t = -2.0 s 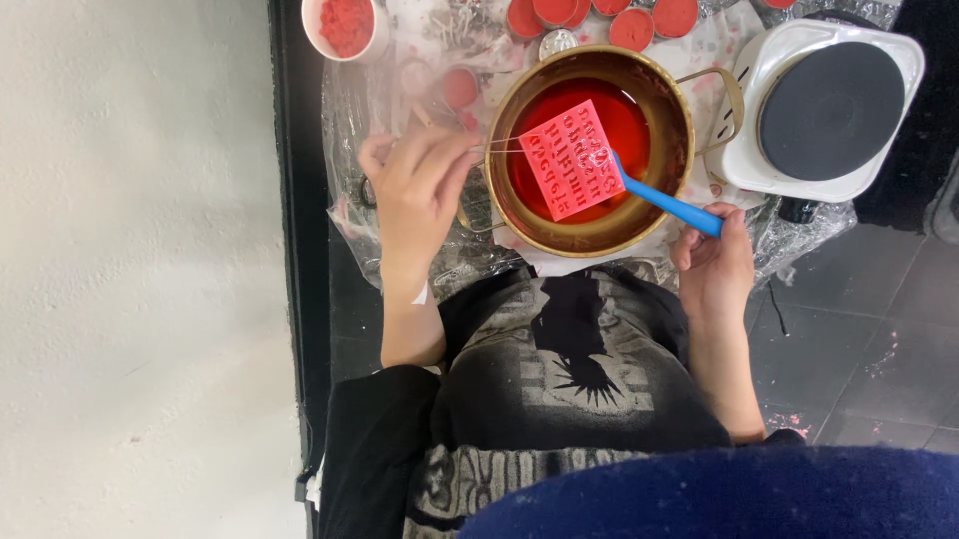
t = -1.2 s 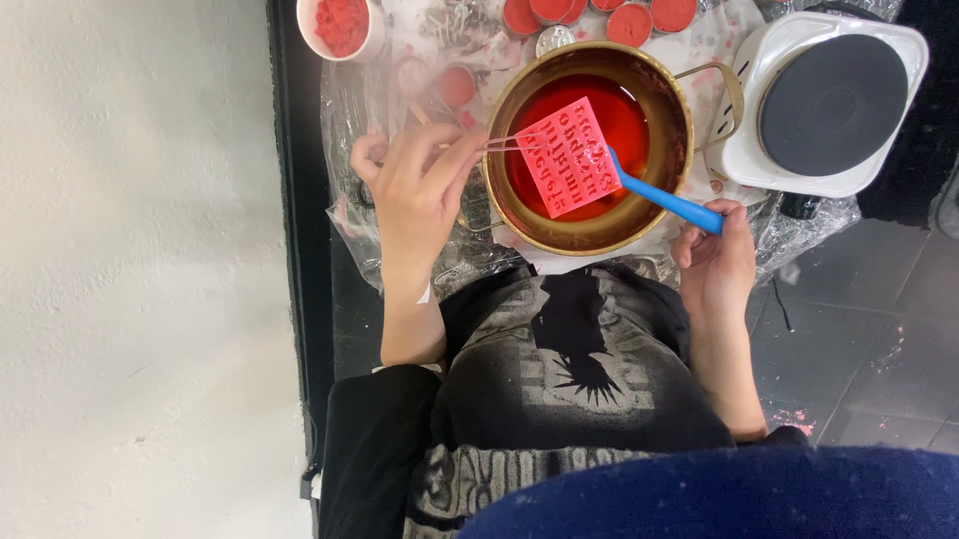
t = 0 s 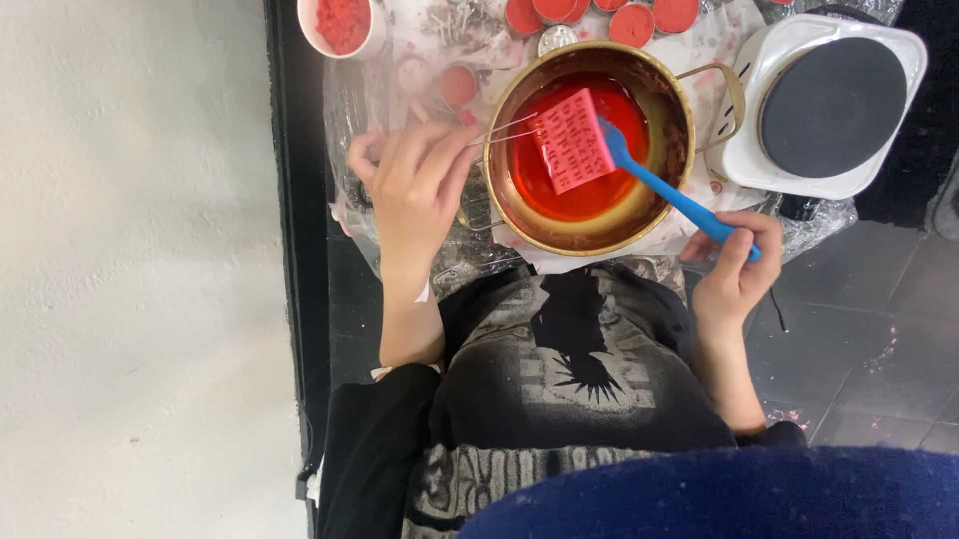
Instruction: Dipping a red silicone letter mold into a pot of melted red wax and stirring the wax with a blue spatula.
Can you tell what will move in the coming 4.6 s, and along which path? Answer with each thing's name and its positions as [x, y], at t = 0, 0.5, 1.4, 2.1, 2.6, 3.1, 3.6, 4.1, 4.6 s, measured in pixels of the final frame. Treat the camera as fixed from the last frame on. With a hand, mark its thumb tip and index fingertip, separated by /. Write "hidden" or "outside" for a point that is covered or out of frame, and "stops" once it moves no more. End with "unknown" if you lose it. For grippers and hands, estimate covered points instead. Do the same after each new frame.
red silicone letter mold: [571, 141] [544, 164] [570, 120] [564, 124] stops
blue spatula: [671, 195] [638, 208] [639, 190] stops
pink-handled metal tweezers: [489, 138] [488, 136] [485, 124] [525, 142] [531, 141] [524, 140] [521, 138] [530, 142] [531, 143]
left hand: [477, 144]/[470, 133] [473, 145]/[469, 134] [466, 141]/[457, 133] [516, 153]/[514, 136] [520, 155]/[518, 136] [517, 152]/[512, 134] [513, 147]/[510, 131] [519, 157]/[514, 139] [519, 155]/[518, 138]
right hand: [744, 227]/[727, 221] [723, 215]/[695, 215] [722, 224]/[697, 216] stops

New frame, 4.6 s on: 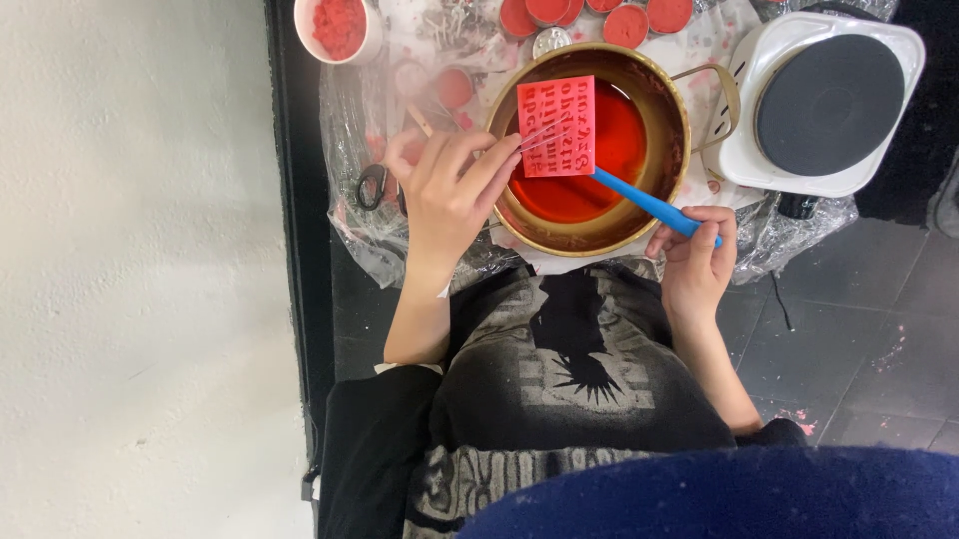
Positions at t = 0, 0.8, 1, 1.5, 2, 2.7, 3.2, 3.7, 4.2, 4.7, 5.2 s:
pink-handled metal tweezers: [526, 142] [526, 142] [527, 141] [524, 141] [457, 122] [407, 83] [399, 80] hidden hidden hidden hidden
left hand: [514, 155]/[513, 137] [515, 156]/[510, 138] [516, 155]/[512, 139] [515, 154]/[512, 138] [449, 135]/[441, 126] [394, 106]/[390, 92] [402, 111]/[386, 84] [412, 146]/[384, 134] [441, 89]/[417, 92] [431, 72]/[424, 68] [391, 79]/[367, 61]
right hand: [714, 225]/[691, 215] [715, 224]/[693, 216] [715, 225]/[693, 217] [714, 224]/[691, 215] [717, 225]/[695, 214] [719, 224]/[695, 214] [719, 221]/[696, 213] [723, 219]/[702, 210] [723, 218]/[700, 209] [731, 216]/[705, 208] [733, 218]/[706, 208]

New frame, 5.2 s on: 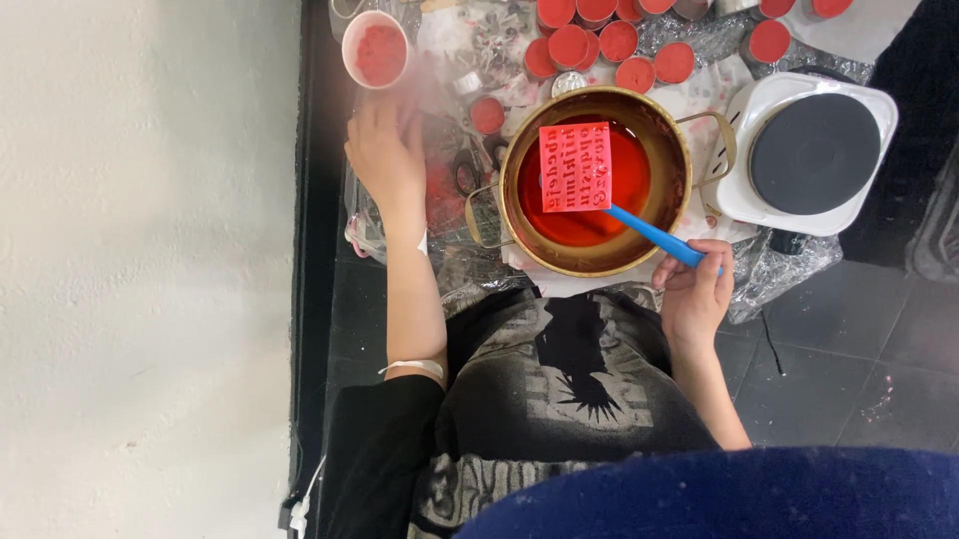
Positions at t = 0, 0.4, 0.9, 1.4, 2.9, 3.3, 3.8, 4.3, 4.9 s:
red silicone letter mold: [575, 168] [573, 168] [576, 165] [579, 161] [580, 164] [576, 156] [566, 176] [566, 185] [592, 159]
pink-handled metal tweezers: hidden [400, 115] [441, 148] [408, 147] hidden hidden [409, 130] stops
wooden craft stick: hidden hidden hidden hidden hidden hidden [541, 153] [553, 150] [552, 183]
left hand: [415, 118]/[396, 101] [398, 130]/[388, 113] [425, 158]/[421, 156] [418, 146]/[411, 149] [419, 10]/outside [448, 93]/[442, 80] [516, 162]/[517, 155] [525, 160]/[527, 152] [516, 188]/[521, 180]

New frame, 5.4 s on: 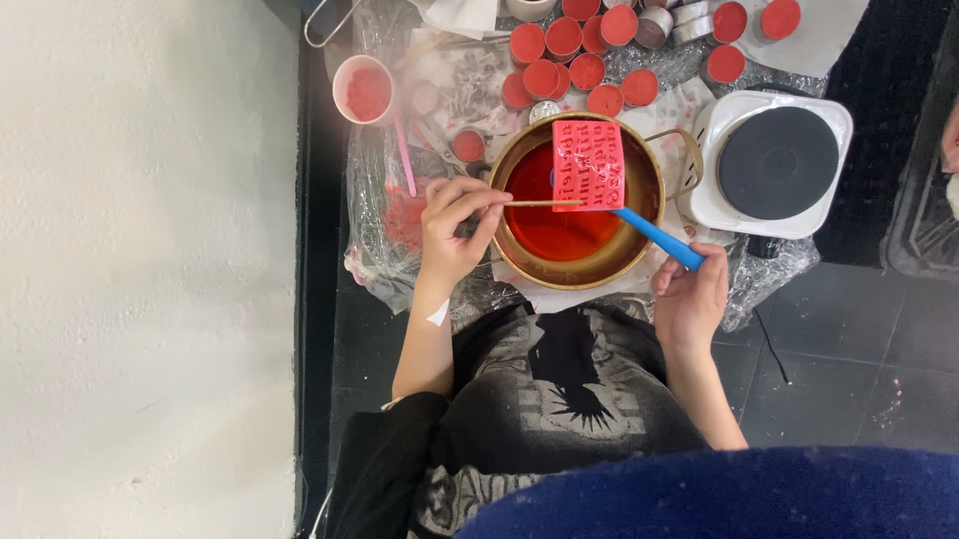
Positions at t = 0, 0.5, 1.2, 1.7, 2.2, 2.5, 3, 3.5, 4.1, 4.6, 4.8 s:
red silicone letter mold: [587, 166] [586, 170] [588, 166] [592, 165] [584, 178] [574, 184] [568, 186] [556, 194] [565, 190] [576, 174] [577, 174]
blue spatula: [641, 225] [641, 227] [643, 224] [645, 223] [641, 232] [633, 235] [633, 236] [629, 242] [633, 239] [639, 229] [640, 228]
wooden craft stick: [535, 202] [531, 187] [540, 199] [529, 209] [518, 170] [525, 162] [514, 151] [530, 149] [511, 154] [574, 203] [581, 203]
left hand: [499, 205]/[504, 198] [499, 191]/[502, 182] [504, 201]/[512, 192] [496, 210]/[501, 200] [484, 184]/[483, 173] [494, 177]/[493, 166] [482, 169]/[482, 159] [501, 163]/[503, 151] [481, 172]/[483, 162] [540, 214]/[545, 201] [546, 214]/[549, 204]

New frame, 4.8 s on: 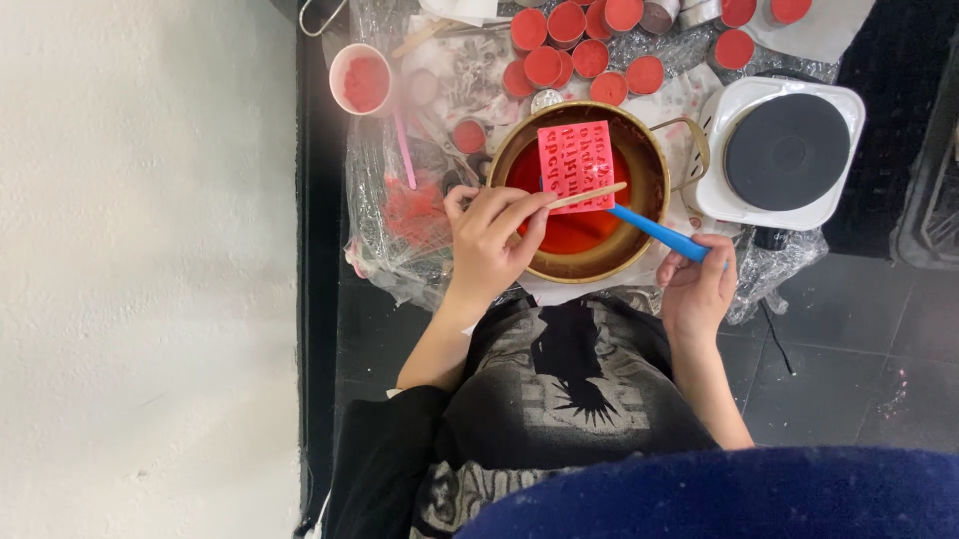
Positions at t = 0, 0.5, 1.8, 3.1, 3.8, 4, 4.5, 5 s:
red silicone letter mold: [577, 166] [579, 172] [582, 167] [450, 220] [446, 220] [446, 216] [445, 217] [439, 220]
blue spatula: [641, 222] [640, 223] [645, 221] [528, 187] [511, 192] [514, 188] [505, 191] [510, 176]
pink-handled metal tweezers: [403, 147] [403, 147] [403, 147] [403, 147] [403, 147] [401, 154] [405, 225] [393, 226]
wooden craft stick: [580, 196] [452, 129] [441, 110] stops
left hand: [544, 208]/[547, 198] [429, 163]/[427, 143] [410, 189]/[406, 182] [367, 203]/[370, 192] [437, 184]/[441, 169] [426, 177]/[425, 166] [423, 223]/[425, 205] [408, 229]/[417, 211]
right hand: [727, 250]/[698, 242] [728, 253]/[702, 245] [736, 251]/[707, 243] [575, 138]/[564, 158] [541, 144]/[539, 165] [546, 139]/[545, 160] [533, 145]/[532, 164] [543, 134]/[538, 151]

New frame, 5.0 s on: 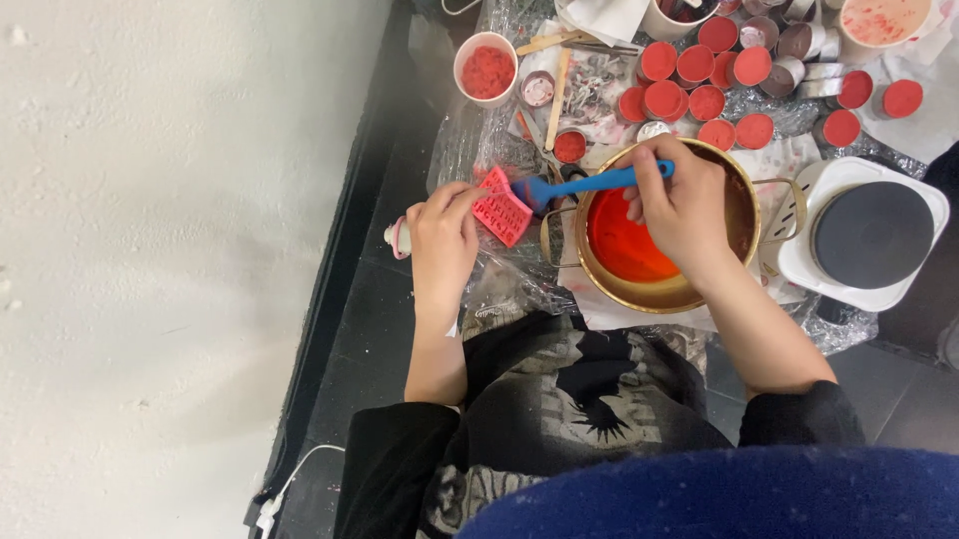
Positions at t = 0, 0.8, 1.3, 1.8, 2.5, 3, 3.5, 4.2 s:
blue spatula: [590, 183] [564, 165] [546, 163] [552, 111] [587, 164] [623, 147] [705, 136] [713, 140]
pink-handled metal tweezers: [491, 192] [469, 174] [462, 176] [468, 176] [489, 177] [507, 167] [526, 157] [535, 116]
wooden craft stick: [557, 99] [557, 99] [557, 99] [557, 99] [557, 99] [557, 99] [557, 99] [565, 77]
left hand: [469, 207]/[484, 192] [440, 192]/[450, 180] [442, 191]/[451, 176] [446, 188]/[456, 175] [468, 189]/[485, 178] [484, 182]/[496, 170] [500, 162]/[512, 154] [504, 128]/[513, 115]
right hand: [639, 151]/[625, 167] [621, 140]/[608, 152] [600, 124]/[586, 140] [601, 85]/[592, 92] [628, 146]/[627, 145] [665, 127]/[666, 129] [800, 119]/[769, 139] [811, 128]/[777, 147]

